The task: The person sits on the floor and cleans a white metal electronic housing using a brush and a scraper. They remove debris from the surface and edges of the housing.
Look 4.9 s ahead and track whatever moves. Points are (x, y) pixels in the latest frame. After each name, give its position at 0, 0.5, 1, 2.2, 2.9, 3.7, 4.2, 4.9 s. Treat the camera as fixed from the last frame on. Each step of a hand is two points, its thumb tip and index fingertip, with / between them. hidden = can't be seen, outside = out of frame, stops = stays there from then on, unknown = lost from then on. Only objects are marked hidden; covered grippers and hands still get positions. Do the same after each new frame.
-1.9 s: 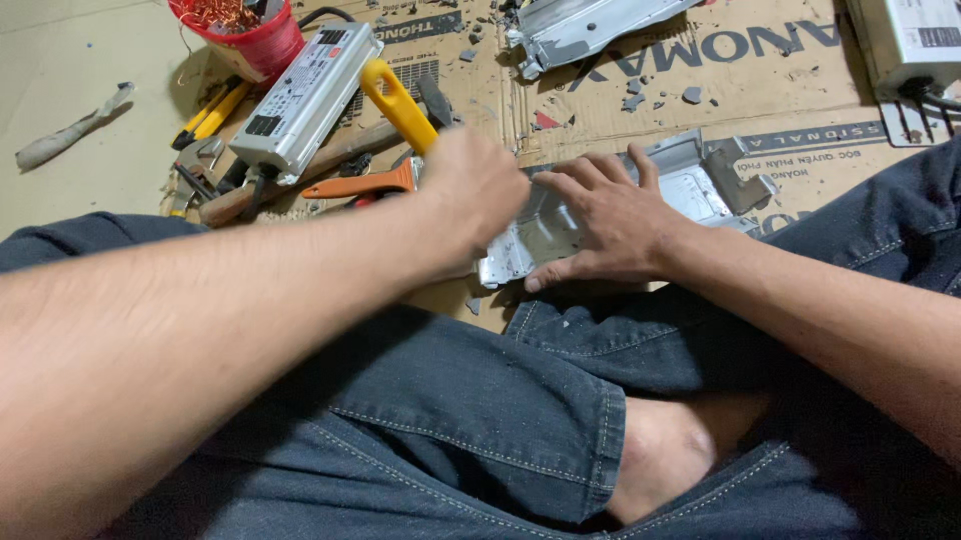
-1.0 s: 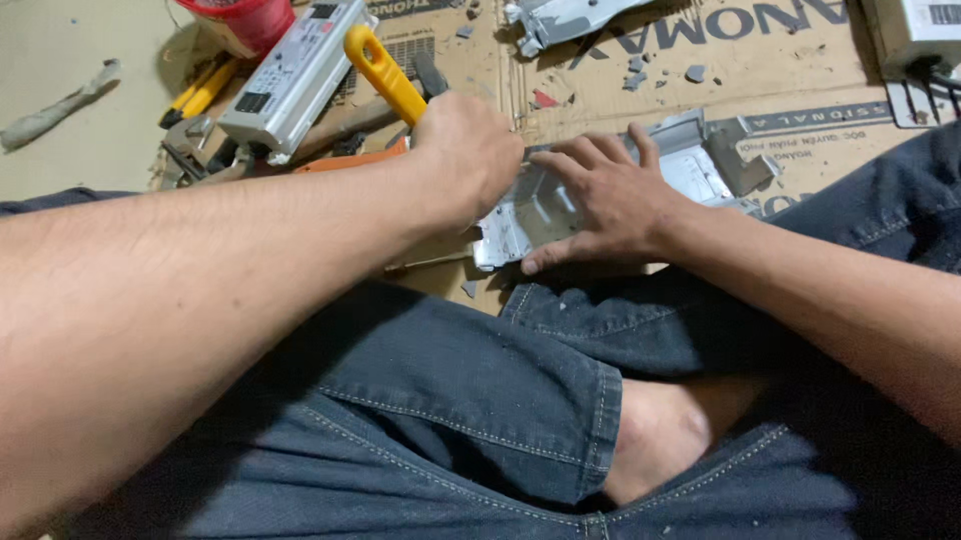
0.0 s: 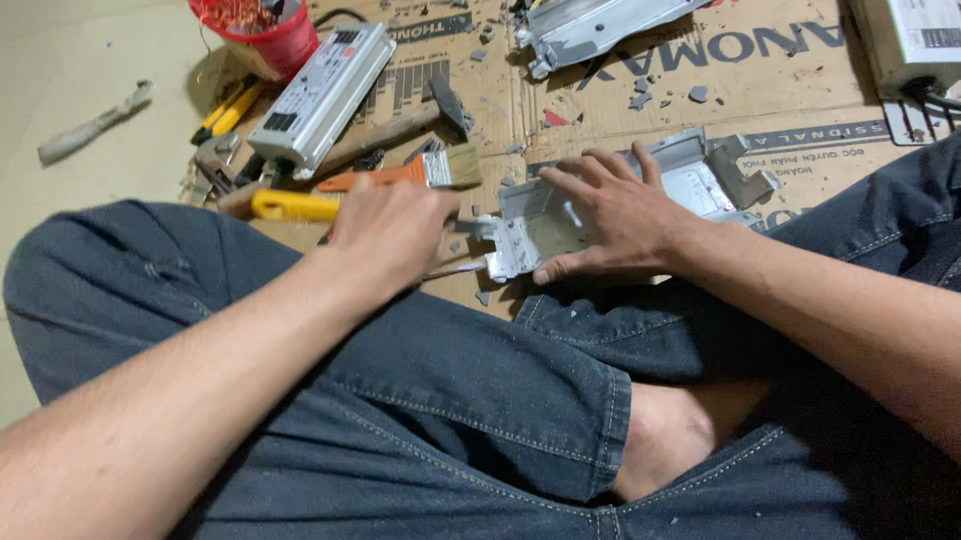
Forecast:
white metal housing: (628, 207) (626, 207) (624, 207) (619, 213) (619, 212) (617, 206) (639, 184) (624, 203)
yellow-handled long scraper blade: (353, 213) (361, 189) (364, 186) (387, 147) (363, 156) (332, 170) (449, 196) (336, 205)
left hand: (423, 235)/(438, 233) (455, 233)/(452, 236) (456, 220)/(455, 225) (471, 240)/(449, 224) (457, 227)/(439, 225) (437, 217)/(430, 218) (478, 198)/(459, 203) (470, 204)/(452, 216)
right hand: (529, 282)/(539, 171) (531, 281)/(539, 171) (529, 274)/(539, 170) (559, 293)/(527, 187) (543, 301)/(536, 188) (540, 276)/(537, 172) (535, 222)/(582, 139) (549, 270)/(550, 165)

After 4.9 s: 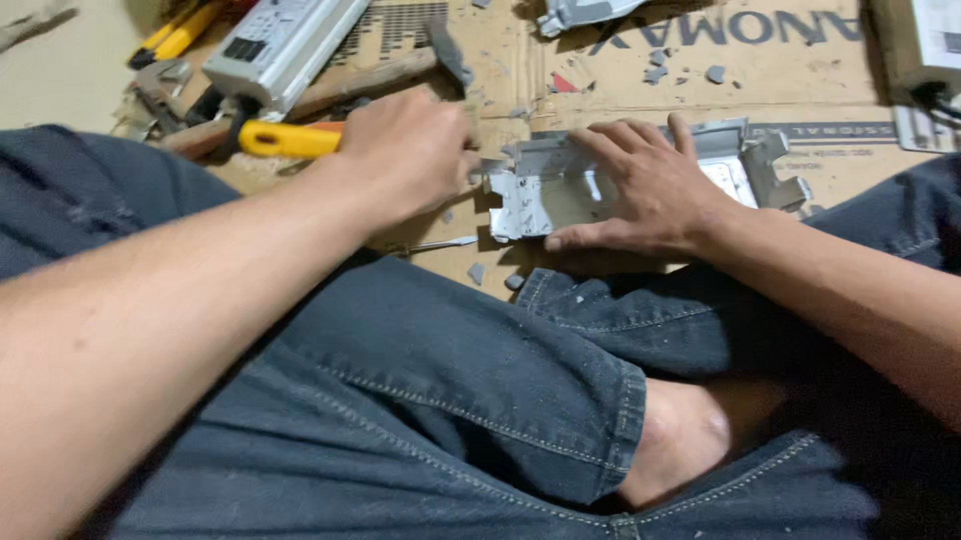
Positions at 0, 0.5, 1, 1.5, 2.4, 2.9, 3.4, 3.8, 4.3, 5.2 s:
white metal housing: (643, 183) (630, 188) (633, 189) (635, 188) (639, 173) (667, 132) (702, 141) (689, 150) (573, 120) (652, 139)
yellow-handled long scraper blade: (342, 144) (385, 128) (437, 90) (469, 66) (399, 124) (353, 162) stops
orange-handled paintbrush: (489, 107) (489, 107) (489, 107) (489, 107) (489, 107) (402, 112) (767, 136) (724, 120) (728, 79) (496, 39)
left hand: (473, 166)/(450, 177) (456, 154)/(436, 182) (484, 176)/(454, 167) (498, 145)/(487, 161) (405, 108)/(415, 77) (352, 156)/(347, 131) (722, 119)/(688, 175) (686, 113)/(683, 115) (770, 84)/(757, 100) (513, 72)/(520, 72)
right hand: (555, 249)/(562, 132) (547, 261)/(548, 139) (547, 264)/(546, 143) (534, 263)/(548, 146) (718, 163)/(769, 183) (820, 53)/(816, 82) (817, 67)/(786, 97) (821, 79)/(780, 99) (752, 118)/(740, 122) (771, 133)/(756, 126)

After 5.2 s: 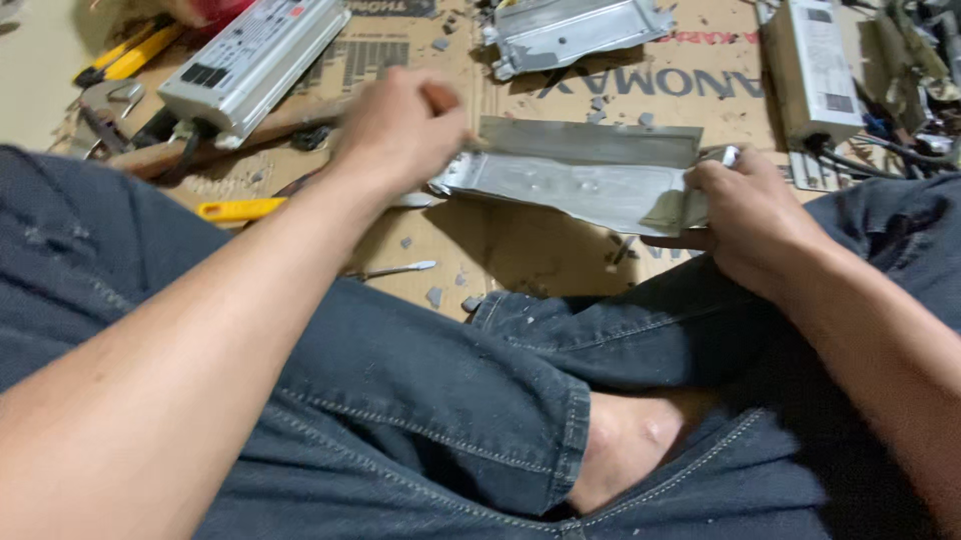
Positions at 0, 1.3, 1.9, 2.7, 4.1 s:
white metal housing: (586, 179) (573, 203) (572, 202) (573, 200) (566, 188)
orange-handled paintbrush: (443, 105) (418, 193) (396, 152) (424, 192) (317, 124)
left hand: (461, 121)/(467, 120) (414, 133)/(411, 190) (384, 91)/(403, 164) (415, 128)/(422, 187) (352, 294)/(352, 283)
right hand: (681, 174)/(669, 168) (677, 184)/(687, 172) (678, 185)/(695, 176) (678, 185)/(707, 175) (668, 153)/(692, 127)

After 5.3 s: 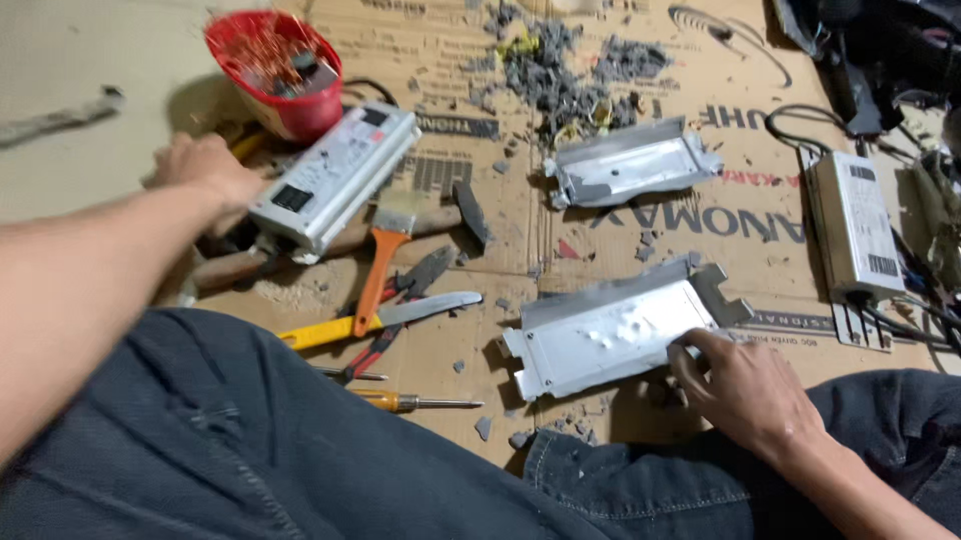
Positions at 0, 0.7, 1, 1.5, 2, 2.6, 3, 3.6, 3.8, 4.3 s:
white metal housing: (619, 330) (599, 290) (600, 291) (629, 300) (622, 276) (597, 255) (598, 262) stops
yellow and black utility knife: (245, 144) (245, 144) (195, 94) (280, 259) (531, 343) (526, 413) (448, 397) (455, 402) (433, 414) (432, 407)
left hand: (281, 181)/(222, 160) (208, 158)/(146, 126) (214, 127)/(145, 114) (255, 143)/(285, 147) (514, 317)/(490, 293) (507, 375)/(490, 375) (535, 377)/(458, 386) (562, 399)/(506, 384) (530, 372)/(458, 414) (544, 378)/(463, 406)
right hand: (674, 354)/(679, 361) (582, 367)/(580, 281) (584, 355)/(584, 286) (646, 303)/(705, 387) (629, 323)/(636, 308) (643, 285)/(648, 277) (639, 288)/(644, 274) (633, 297)/(640, 279) (639, 294)/(641, 277) (642, 294)/(645, 279)

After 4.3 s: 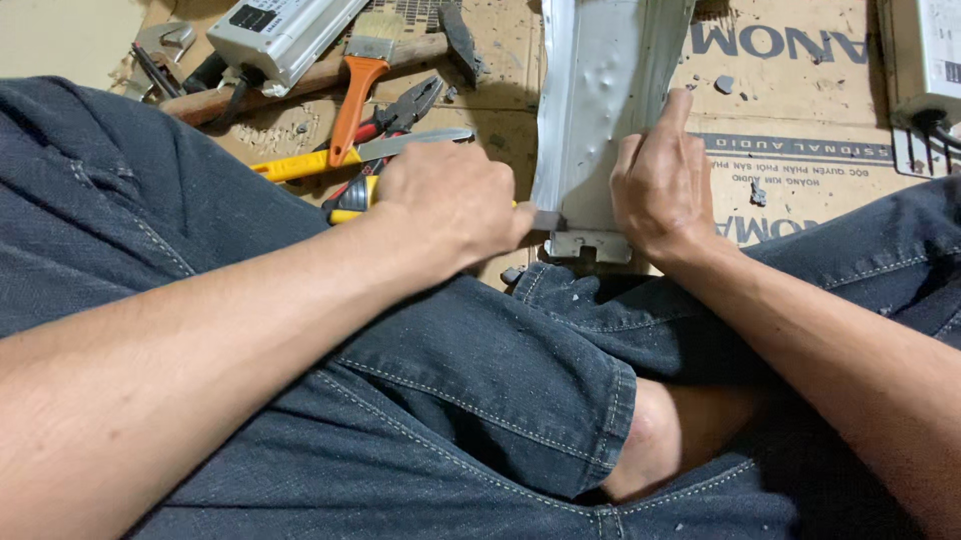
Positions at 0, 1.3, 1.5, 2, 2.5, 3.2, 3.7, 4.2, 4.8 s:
yellow and black utility knife: (420, 204) (404, 197) (406, 190) (408, 193) (410, 190) (409, 203) (406, 200) (411, 190) (403, 203)
left hand: (544, 216)/(460, 239) (565, 226)/(503, 222) (564, 223)/(496, 229) (568, 224)/(497, 231) (567, 218)/(529, 206) (565, 226)/(490, 243) (564, 224)/(494, 240) (578, 221)/(521, 215) (565, 238)/(501, 231)

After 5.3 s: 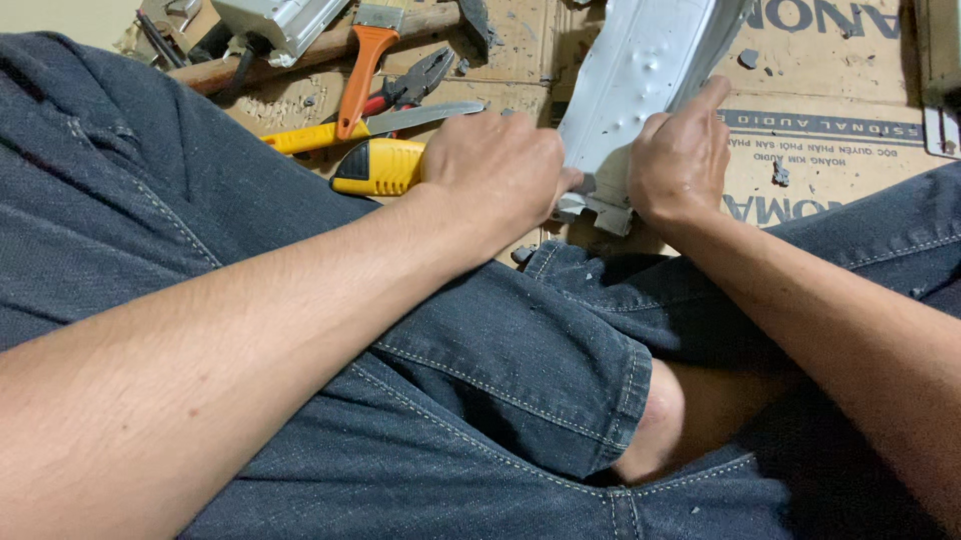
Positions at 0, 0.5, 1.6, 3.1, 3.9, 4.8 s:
left hand: (588, 185)/(527, 179) (574, 194)/(518, 184) (575, 197)/(523, 190) (577, 204)/(522, 192) (579, 201)/(526, 193) (584, 200)/(515, 202)

